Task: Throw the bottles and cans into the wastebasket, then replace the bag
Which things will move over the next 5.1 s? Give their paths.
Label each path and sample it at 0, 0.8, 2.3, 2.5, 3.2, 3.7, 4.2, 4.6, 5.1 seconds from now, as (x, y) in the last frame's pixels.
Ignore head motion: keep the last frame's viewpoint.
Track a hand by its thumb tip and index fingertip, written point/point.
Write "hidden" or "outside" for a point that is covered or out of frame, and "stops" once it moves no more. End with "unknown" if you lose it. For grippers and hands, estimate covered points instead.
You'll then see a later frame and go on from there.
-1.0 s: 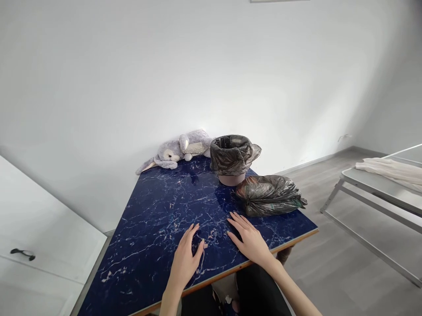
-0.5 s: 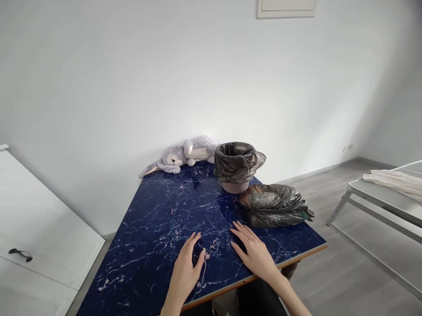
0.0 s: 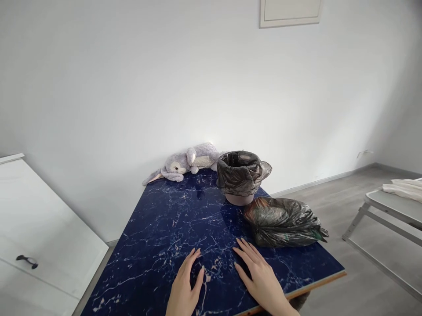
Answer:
black plastic bag: (285, 222) (285, 222) (285, 222) (285, 222) (285, 222) (285, 222) (285, 222) (281, 222) (228, 235)
right hand: (237, 263)/(232, 248) (235, 268)/(230, 250) (235, 266)/(229, 251) (236, 266)/(229, 250) (235, 266)/(230, 250) (235, 267)/(230, 250) (314, 234)/(312, 220) (312, 226)/(309, 222) (265, 262)/(255, 243)

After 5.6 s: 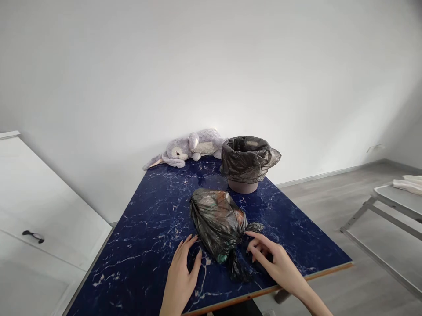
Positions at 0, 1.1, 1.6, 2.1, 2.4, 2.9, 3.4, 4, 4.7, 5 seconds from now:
black plastic bag: (220, 226) (219, 217) (215, 216) (210, 206) (204, 203) (197, 205) (193, 211) (199, 219) (201, 206) (200, 206)
left hand: (200, 252)/(197, 236) (227, 251)/(236, 238) (207, 222)/(214, 217) (188, 207)/(192, 198) (186, 210)/(187, 197) (168, 209)/(172, 197) (169, 209)/(159, 205) (190, 219)/(187, 233) (186, 211)/(179, 200) (183, 213)/(176, 204)
right hand: (252, 245)/(244, 233) (237, 248)/(235, 246) (238, 248)/(236, 249) (234, 241)/(233, 242) (216, 231)/(217, 224) (208, 228)/(204, 229) (205, 236)/(207, 239) (207, 225)/(203, 221) (219, 215)/(215, 196) (218, 215)/(213, 197)

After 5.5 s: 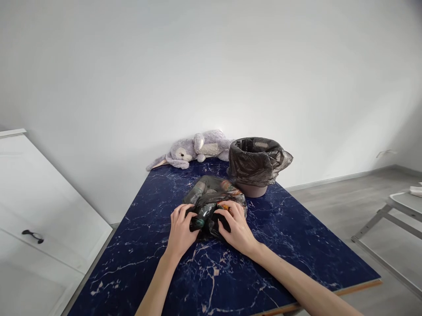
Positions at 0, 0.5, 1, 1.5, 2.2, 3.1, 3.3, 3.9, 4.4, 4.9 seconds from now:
black plastic bag: (212, 202) (215, 205) (215, 208) (208, 214) (219, 221) (201, 220) (201, 220) (206, 221) (209, 224) (212, 229)
clear bottle with teal cap: (203, 214) (206, 225) (217, 223) (221, 205) (209, 212) (124, 218) (138, 209) (142, 208) stops
orange soda can: (227, 207) (227, 207) (227, 207) (227, 207) (227, 207) (227, 207) (227, 207) (221, 212) (220, 216) (200, 213)
left hand: (195, 223)/(198, 219) (207, 232)/(204, 232) (200, 219)/(201, 224) (196, 220)/(197, 218) (209, 225)/(200, 208) (136, 207)/(128, 211) (152, 205)/(134, 208) (164, 211)/(141, 209) (210, 227)/(212, 213) (204, 220)/(197, 204)
right hand: (222, 220)/(215, 212) (225, 229)/(209, 223) (223, 228)/(211, 226) (228, 209)/(228, 201) (232, 210)/(222, 197) (215, 233)/(206, 224) (215, 233)/(206, 225) (225, 220)/(220, 207) (218, 219)/(222, 207) (225, 210)/(217, 209)

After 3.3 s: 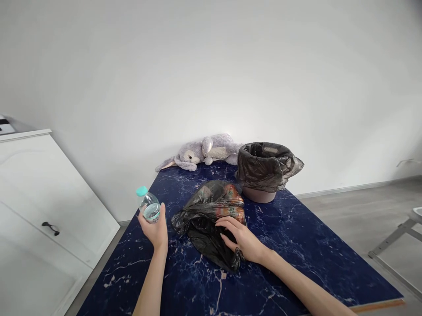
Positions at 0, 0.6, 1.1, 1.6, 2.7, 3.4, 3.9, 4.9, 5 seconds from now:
black plastic bag: (210, 221) (214, 222) (217, 225) (220, 230) (213, 225) (215, 223) (214, 224) (216, 216) (213, 217)
orange soda can: (233, 213) (230, 214) (230, 218) (211, 214) (149, 228) stops
left hand: (163, 203)/(146, 206) (174, 210)/(153, 207) (219, 229)/(220, 215) (212, 221)/(206, 205) (163, 225)/(148, 226) (163, 224)/(144, 219) (165, 224)/(147, 221) (197, 219)/(200, 211) (195, 219)/(195, 208)
right hand: (223, 234)/(214, 226) (233, 222)/(228, 209) (226, 221)/(230, 209) (233, 212)/(225, 211) (228, 221)/(226, 217) (229, 223)/(226, 218) (231, 220)/(228, 217) (219, 235)/(212, 230) (219, 231)/(212, 227)

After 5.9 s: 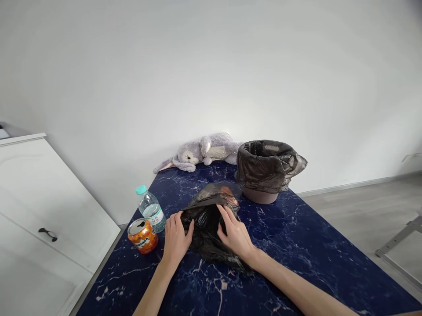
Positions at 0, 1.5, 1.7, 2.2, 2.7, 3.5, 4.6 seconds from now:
black plastic bag: (211, 221) (218, 221) (217, 221) (219, 219) (222, 221) (221, 233) (225, 233)
clear bottle with teal cap: hidden hidden hidden hidden (216, 231) (222, 213) (192, 214)
left hand: (191, 221)/(184, 213) (196, 228)/(198, 214) (191, 223)/(192, 212) (193, 223)/(193, 215) (199, 230)/(201, 219) (190, 227)/(191, 219) (195, 230)/(203, 216)
right hand: (222, 224)/(217, 204) (219, 229)/(215, 220) (218, 232)/(208, 220) (217, 234)/(207, 221) (224, 232)/(209, 221) (227, 211)/(226, 202) (226, 214)/(217, 215)

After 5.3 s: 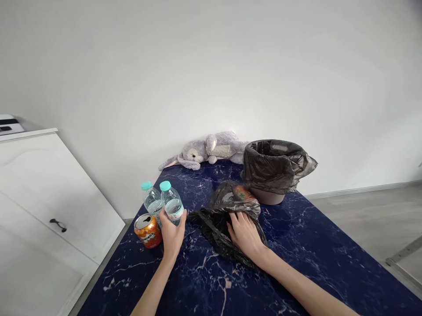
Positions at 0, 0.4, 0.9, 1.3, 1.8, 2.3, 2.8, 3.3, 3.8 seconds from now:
black plastic bag: (226, 221) (227, 221) (230, 221) (235, 220) (234, 226) (229, 235) (227, 254) (233, 225) (234, 227)
orange soda can: hidden hidden hidden hidden (229, 197) (227, 214) (199, 225) (168, 239) (167, 234)
left hand: (184, 210)/(168, 204) (179, 209)/(163, 204) (187, 212)/(158, 201) (191, 217)/(181, 209) (219, 241)/(226, 232) (212, 232)/(209, 215) (210, 237)/(215, 224) (211, 240)/(215, 232) (211, 239)/(212, 220)
right hand: (231, 222)/(227, 210) (235, 220)/(230, 208) (239, 215)/(235, 202) (242, 208)/(244, 204) (237, 213)/(235, 211) (228, 218)/(228, 205) (208, 233)/(204, 213) (170, 240)/(162, 218) (160, 233)/(163, 214)

